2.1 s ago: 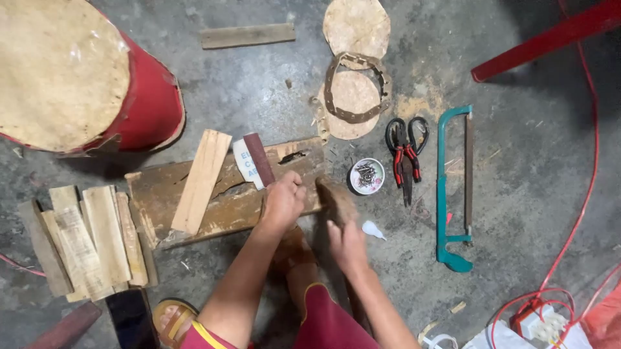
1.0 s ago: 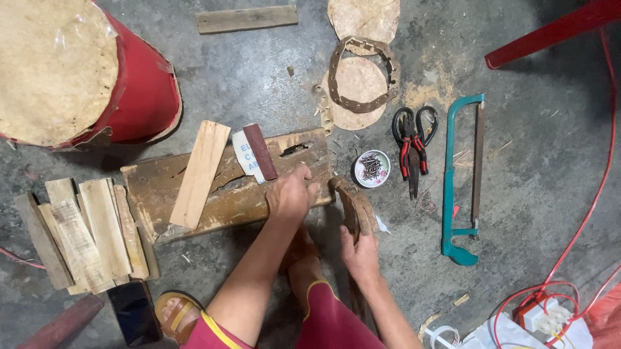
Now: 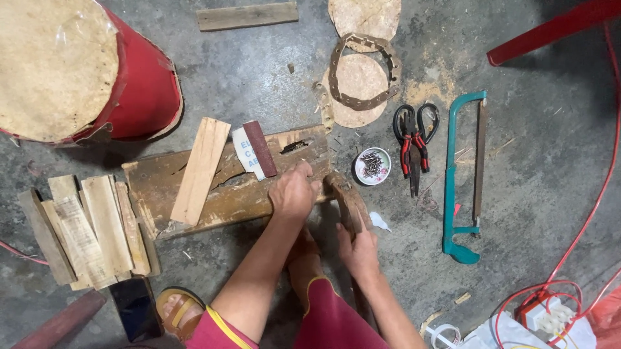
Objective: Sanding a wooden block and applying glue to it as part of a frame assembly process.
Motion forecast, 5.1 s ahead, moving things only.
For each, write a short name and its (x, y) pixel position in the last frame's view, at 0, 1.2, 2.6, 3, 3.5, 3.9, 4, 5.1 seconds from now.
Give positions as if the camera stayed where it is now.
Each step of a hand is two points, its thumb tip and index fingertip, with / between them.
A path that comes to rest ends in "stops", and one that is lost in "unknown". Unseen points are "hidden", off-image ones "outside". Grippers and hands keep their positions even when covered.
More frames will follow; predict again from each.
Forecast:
claw hammer with wooden handle: (351, 217) (355, 212) (369, 219) (363, 215) (345, 209) (344, 207) (349, 212) (387, 230)
left hand: (319, 186)/(312, 179) (317, 187)/(308, 175) (316, 188)/(308, 178) (319, 186)/(308, 178) (318, 183)/(309, 178) (318, 180)/(309, 174) (315, 180)/(308, 174) (313, 173)/(319, 179)
right hand: (341, 230)/(347, 209) (338, 215)/(344, 198) (346, 223)/(367, 201) (346, 226)/(354, 217) (326, 210)/(334, 181) (330, 221)/(338, 218) (334, 223)/(337, 193) (380, 237)/(386, 224)

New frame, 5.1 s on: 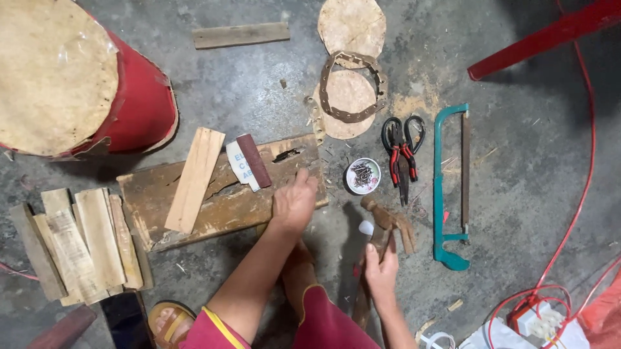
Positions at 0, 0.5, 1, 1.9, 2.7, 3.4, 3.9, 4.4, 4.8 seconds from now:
claw hammer with wooden handle: (378, 238) (366, 237) (365, 240) (358, 235) (348, 226) (340, 220) (336, 217) (339, 214) (332, 206)
left hand: (305, 184)/(311, 190) (293, 193)/(306, 193) (301, 181)/(295, 190) (303, 184)/(307, 196) (310, 194)/(304, 198) (308, 194)/(303, 193) (306, 191)/(303, 197) (306, 189)/(302, 191) (307, 190)/(304, 191)
right hand: (372, 245)/(377, 233) (358, 246)/(368, 227) (355, 250)/(374, 230) (346, 242)/(354, 226) (332, 235)/(344, 218) (329, 227)/(337, 220) (324, 228)/(331, 238) (322, 229)/(330, 239) (321, 221)/(331, 226)

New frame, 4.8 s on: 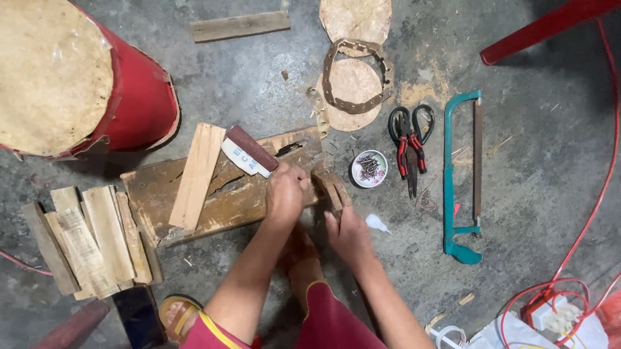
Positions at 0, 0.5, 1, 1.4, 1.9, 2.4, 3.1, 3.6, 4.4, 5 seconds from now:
claw hammer with wooden handle: (335, 200) (335, 200) (342, 208) (340, 206) (348, 211) (356, 208) (354, 215) (360, 219) (371, 232) (379, 244)
left hand: (310, 184)/(307, 185) (308, 184)/(308, 183) (307, 183)/(308, 186) (303, 183)/(306, 185) (305, 179)/(305, 177) (307, 180)/(306, 179) (314, 188)/(306, 191) (295, 210)/(289, 212) (287, 203)/(287, 219) (322, 212)/(323, 216)
right hand: (324, 215)/(334, 220) (326, 218)/(336, 218) (331, 221)/(340, 212) (330, 223)/(339, 224) (323, 216)/(334, 217) (346, 221)/(356, 206) (344, 231)/(347, 219) (348, 233)/(353, 233) (355, 245)/(364, 230) (363, 256)/(370, 241)

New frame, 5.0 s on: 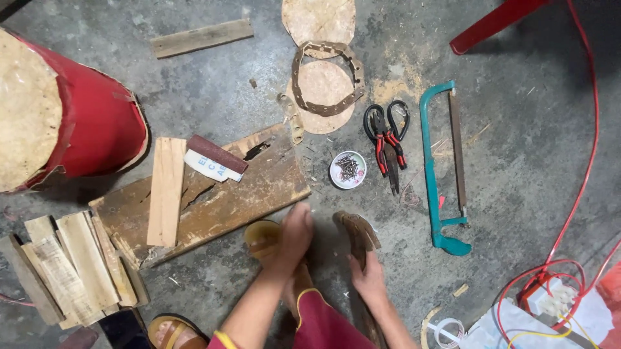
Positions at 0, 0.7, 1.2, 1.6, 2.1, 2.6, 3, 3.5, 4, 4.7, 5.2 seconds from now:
claw hammer with wooden handle: (360, 246) (349, 268) (361, 259) (361, 259) (361, 259) (360, 266) (360, 270) (359, 274) (358, 263) (338, 223) (313, 199)
left hand: (304, 218)/(306, 221) (293, 191)/(320, 181) (310, 194)/(311, 184) (293, 229)/(298, 219) (281, 222)/(286, 214) (307, 222)/(305, 216) (296, 233)/(294, 232) (285, 190)/(283, 182) (282, 182)/(279, 188) (285, 179)/(282, 187) (287, 181)/(284, 184)
right hand: (351, 258)/(356, 242) (335, 261)/(335, 244) (359, 192)/(354, 180) (354, 181)/(349, 174) (355, 178)/(344, 174) (307, 218)/(310, 216) (300, 233)/(299, 229) (337, 262)/(338, 238) (350, 266)/(349, 270) (327, 234)/(331, 248) (307, 211)/(316, 207)

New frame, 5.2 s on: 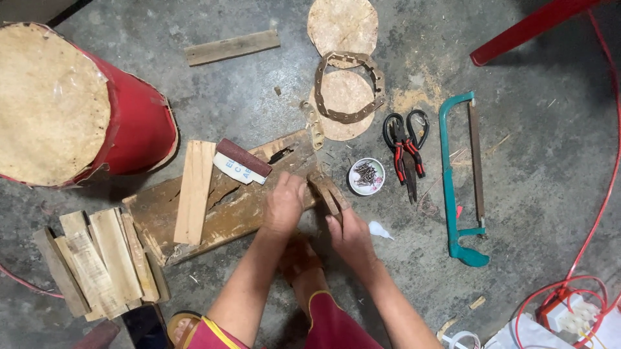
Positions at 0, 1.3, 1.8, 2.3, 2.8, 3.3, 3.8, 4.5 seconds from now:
claw hammer with wooden handle: (334, 204) (337, 200) (352, 212) (352, 220) (342, 213) (334, 207) (345, 215) (344, 217)
right hand: (326, 215)/(335, 211) (328, 215)/(340, 230) (337, 228)/(350, 202) (339, 238)/(349, 231) (334, 230)/(344, 231) (324, 226)/(330, 224) (330, 229)/(338, 232) (334, 236)/(338, 221)

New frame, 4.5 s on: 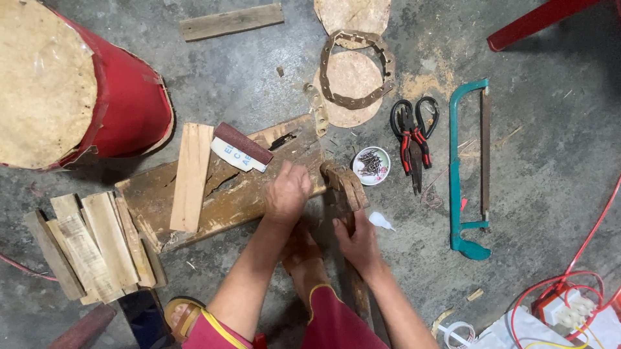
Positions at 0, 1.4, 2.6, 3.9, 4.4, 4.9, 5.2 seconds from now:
right hand: (336, 226)/(341, 211) (320, 213)/(333, 217) (330, 221)/(339, 215) (341, 220)/(361, 189) (340, 222)/(360, 190) (328, 223)/(347, 189) (330, 224)/(334, 209)

